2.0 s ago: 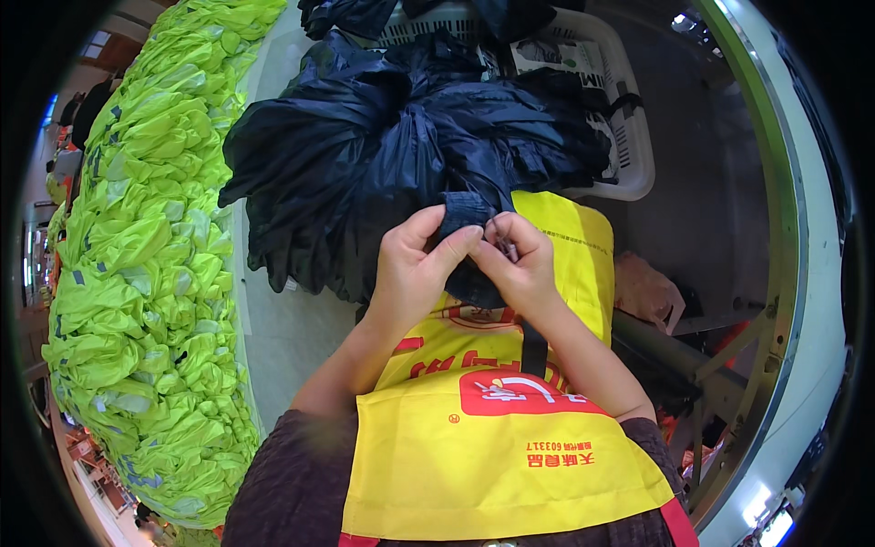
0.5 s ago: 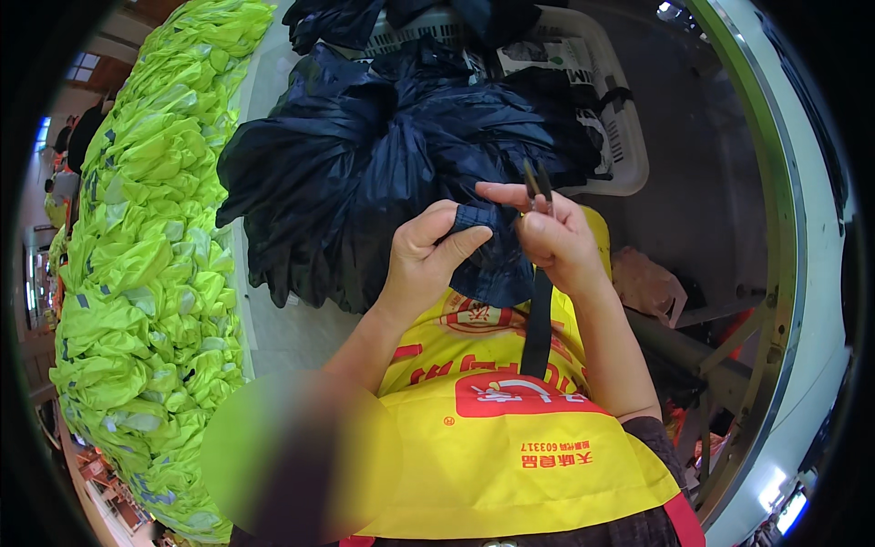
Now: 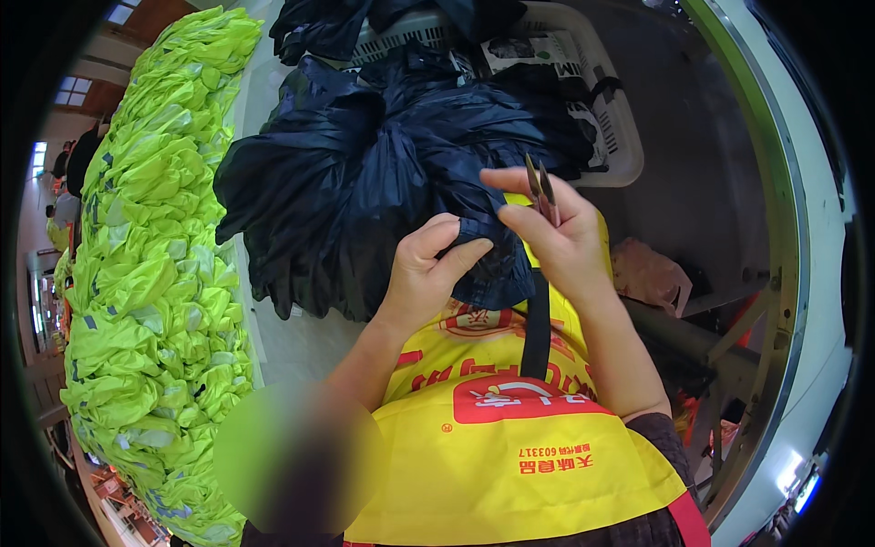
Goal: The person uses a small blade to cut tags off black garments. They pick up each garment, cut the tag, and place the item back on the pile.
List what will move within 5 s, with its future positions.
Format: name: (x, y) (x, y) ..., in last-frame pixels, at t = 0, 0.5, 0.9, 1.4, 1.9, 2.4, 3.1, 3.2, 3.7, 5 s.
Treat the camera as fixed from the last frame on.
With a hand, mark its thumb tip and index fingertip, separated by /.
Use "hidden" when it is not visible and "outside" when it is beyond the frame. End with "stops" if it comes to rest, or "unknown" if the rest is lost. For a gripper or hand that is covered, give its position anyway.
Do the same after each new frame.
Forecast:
small metal thread snips: (543, 193) (511, 243) (504, 247) (505, 233) (495, 252) (507, 249) (508, 253) (506, 261) (500, 264) (497, 260)
left hand: (487, 249)/(478, 243) (478, 258)/(480, 248) (485, 262)/(486, 251) (486, 267)/(483, 258) (486, 281)/(489, 267) (486, 279)/(489, 267) (488, 286)/(493, 273) (489, 286)/(493, 273) (488, 293)/(494, 278) (480, 286)/(486, 273)
right hand: (507, 205)/(500, 183) (515, 254)/(515, 249) (505, 258)/(514, 253) (511, 240)/(517, 253) (505, 254)/(511, 268) (521, 252)/(518, 267) (522, 257)/(520, 274) (519, 261)/(520, 277) (511, 266)/(518, 281) (510, 266)/(515, 272)

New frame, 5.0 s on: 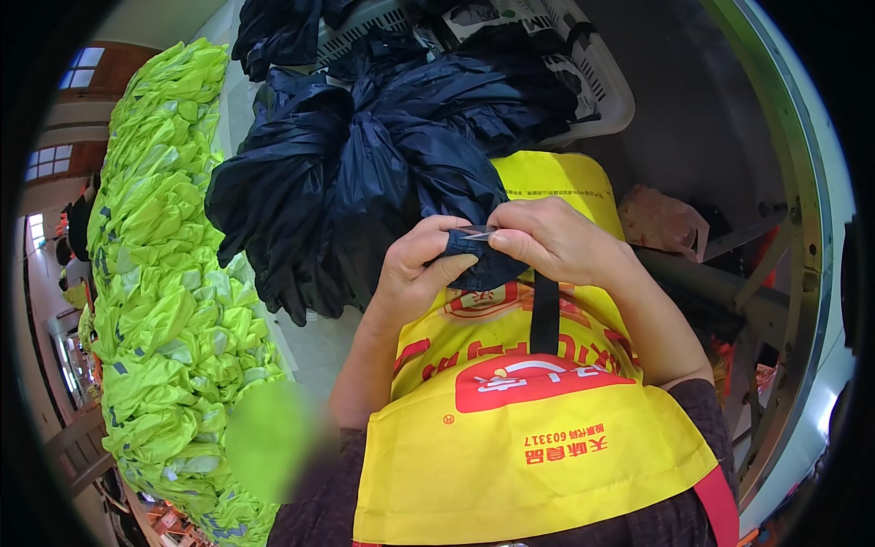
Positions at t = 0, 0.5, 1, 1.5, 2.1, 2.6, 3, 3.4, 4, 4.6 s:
small metal thread snips: (483, 232) (482, 221) (543, 183) (596, 192) (587, 189) (514, 190) (499, 178) (498, 129) (454, 153) (540, 159)
dark navy elastic-waist pants: (458, 198) (462, 195) (429, 170) (469, 218) (460, 213) (453, 217) (455, 219) (467, 208) (457, 217) (460, 217)
left hand: (471, 263)/(474, 249) (470, 256)/(472, 244) (337, 205)/(327, 157) (412, 347)/(414, 342) (406, 276)/(406, 267) (422, 213)/(419, 237) (436, 217)/(433, 218) (427, 220)/(421, 214) (429, 215)/(426, 210) (397, 212)/(405, 209)
right hand: (494, 238)/(507, 242) (492, 223)/(505, 232) (546, 199)/(547, 171) (584, 205)/(584, 187) (584, 212)/(579, 192) (494, 206)/(502, 185) (468, 194)/(487, 185) (482, 132)/(490, 136) (436, 175)/(445, 178) (518, 167)/(529, 155)

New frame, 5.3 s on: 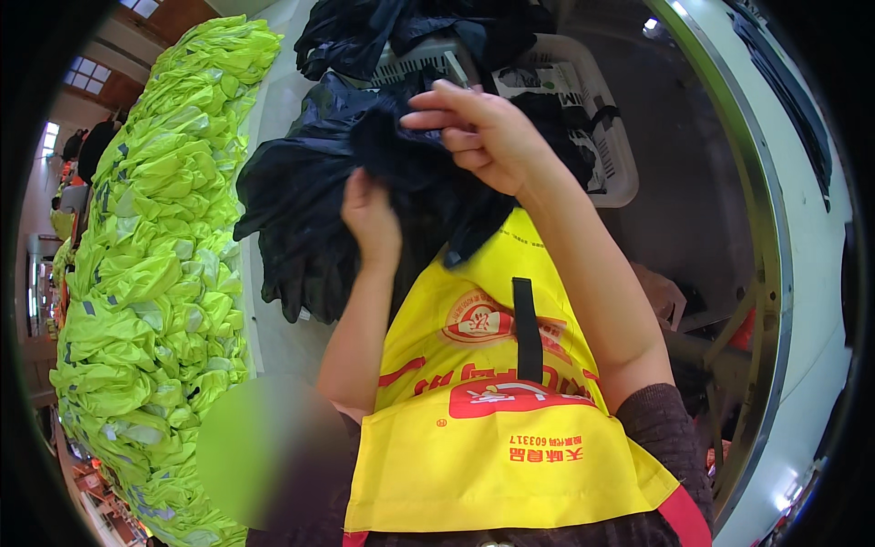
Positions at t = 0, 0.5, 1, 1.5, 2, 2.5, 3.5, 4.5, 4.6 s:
small metal thread snips: (465, 109) (467, 188) (433, 212) (393, 271) (410, 284) (446, 213) (446, 180) (433, 170) (443, 167)
dark navy elastic-waist pants: (435, 178) (384, 229) (397, 223) (397, 246) (391, 241) (407, 239) (402, 242) (408, 234) (409, 232)
left hand: (379, 183)/(365, 161) (303, 274)/(314, 262) (389, 267)/(390, 213) (343, 293)/(334, 275) (348, 210)/(345, 194) (386, 176)/(396, 182) (360, 171)/(366, 183) (390, 198)/(380, 193) (384, 203)/(373, 195)
right hand: (446, 95)/(431, 111) (441, 200)/(436, 182) (419, 232)/(409, 226) (402, 268)/(384, 258) (425, 280)/(402, 270) (429, 214)/(422, 215) (431, 193)/(438, 199) (419, 183)/(428, 188) (440, 174)/(448, 178)

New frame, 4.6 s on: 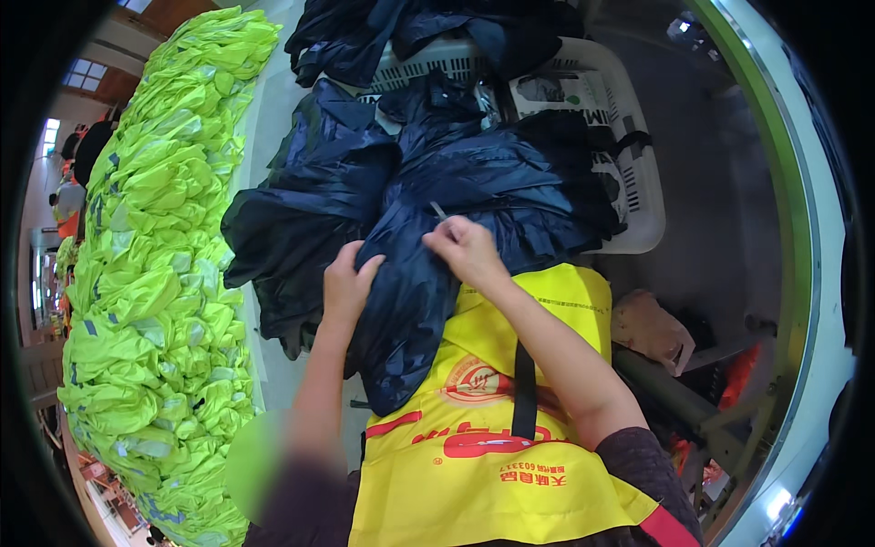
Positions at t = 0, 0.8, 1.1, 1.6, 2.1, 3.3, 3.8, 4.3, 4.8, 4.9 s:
small metal thread snips: (444, 220) (587, 245) (445, 397) (613, 332) (616, 345) (522, 271) (547, 292) (560, 228) (575, 234) (586, 220)
dark navy elastic-waist pants: (407, 280) (410, 289) (374, 294) stops
dark navy pants with white label: (503, 185) (508, 201) (483, 277) (496, 340) (510, 309) (484, 348) (492, 356) (505, 340) stops
left hand: (378, 258)/(366, 248) (386, 255)/(370, 233) (432, 281)/(425, 233) (445, 317)/(463, 299) (505, 391)/(463, 349) (429, 373)/(454, 342) (467, 361)/(474, 354) (492, 390)/(496, 384) (501, 390)/(498, 380) (507, 391)/(504, 383)
right hand: (440, 230)/(450, 232) (550, 268)/(558, 227) (457, 396)/(441, 381) (574, 324)/(576, 316) (588, 351)/(582, 328) (492, 301)/(508, 292) (519, 321)/(525, 304) (525, 242)/(526, 242) (537, 246)/(534, 237) (535, 241)/(534, 230)

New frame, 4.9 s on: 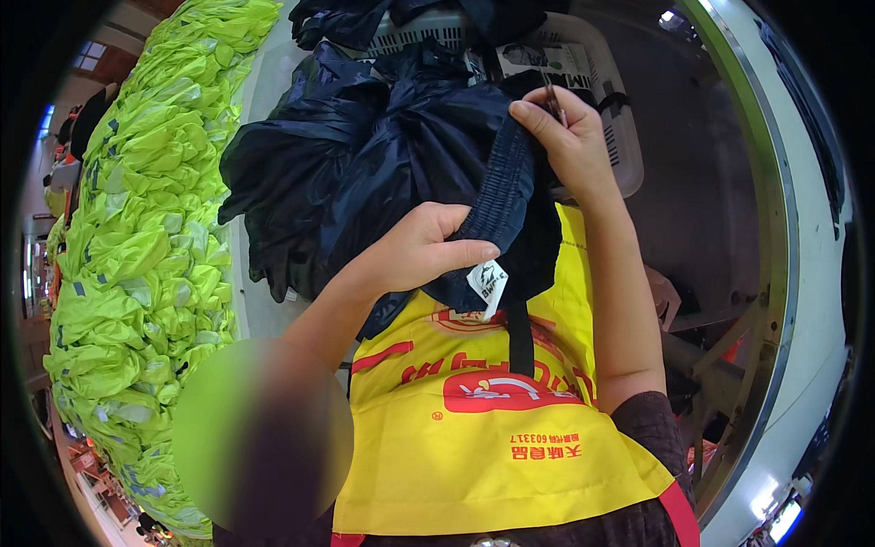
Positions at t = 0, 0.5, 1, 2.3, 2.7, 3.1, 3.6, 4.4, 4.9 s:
small metal thread snips: (554, 101) (487, 129) (525, 149) (545, 156) (555, 194) (521, 210) (524, 202) (512, 204) (544, 180)
left hand: (491, 260)/(488, 256) (488, 221)/(495, 202) (496, 197)/(497, 188) (504, 213)/(503, 205) (495, 213)/(496, 211) (498, 226)/(506, 216) (500, 237)/(503, 232) (503, 243)/(507, 235) (498, 241)/(498, 234)
right hand: (510, 113)/(511, 115) (465, 144)/(470, 153) (504, 165)/(485, 165) (507, 163)/(502, 165) (558, 190)/(542, 196) (522, 221)/(523, 223) (529, 217)/(523, 222) (526, 208)/(522, 217) (512, 173)/(518, 184)

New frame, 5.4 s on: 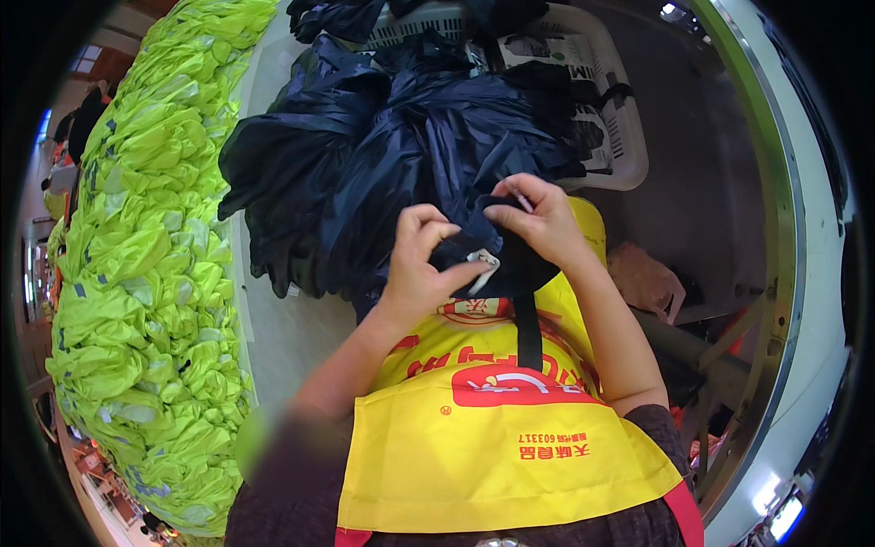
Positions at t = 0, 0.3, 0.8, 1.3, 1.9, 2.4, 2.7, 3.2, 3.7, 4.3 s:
small metal thread snips: (522, 201) (551, 245) (492, 280) (467, 232) (601, 237) (586, 241) (589, 245) (596, 236) (520, 286) (547, 250)
dark navy pants with white label: (479, 205) (444, 193) (454, 188) (454, 182) (456, 194) (453, 191) (460, 213) (480, 211) (475, 213) (469, 220)
left hand: (479, 267)/(458, 241) (388, 207)/(370, 201) (443, 167)/(448, 134) (439, 173)/(456, 147) (384, 178)/(415, 152) (329, 239)/(342, 213) (391, 298)/(353, 252) (476, 255)/(507, 232) (487, 266)/(503, 244) (483, 240)/(471, 244)
right hand: (490, 217)/(496, 200) (538, 232)/(534, 222) (462, 277)/(472, 266) (457, 229)/(448, 199) (550, 239)/(578, 229) (553, 234)/(568, 229) (559, 240)/(575, 236) (568, 241)/(582, 231) (525, 278)/(526, 257) (525, 249)/(539, 234)

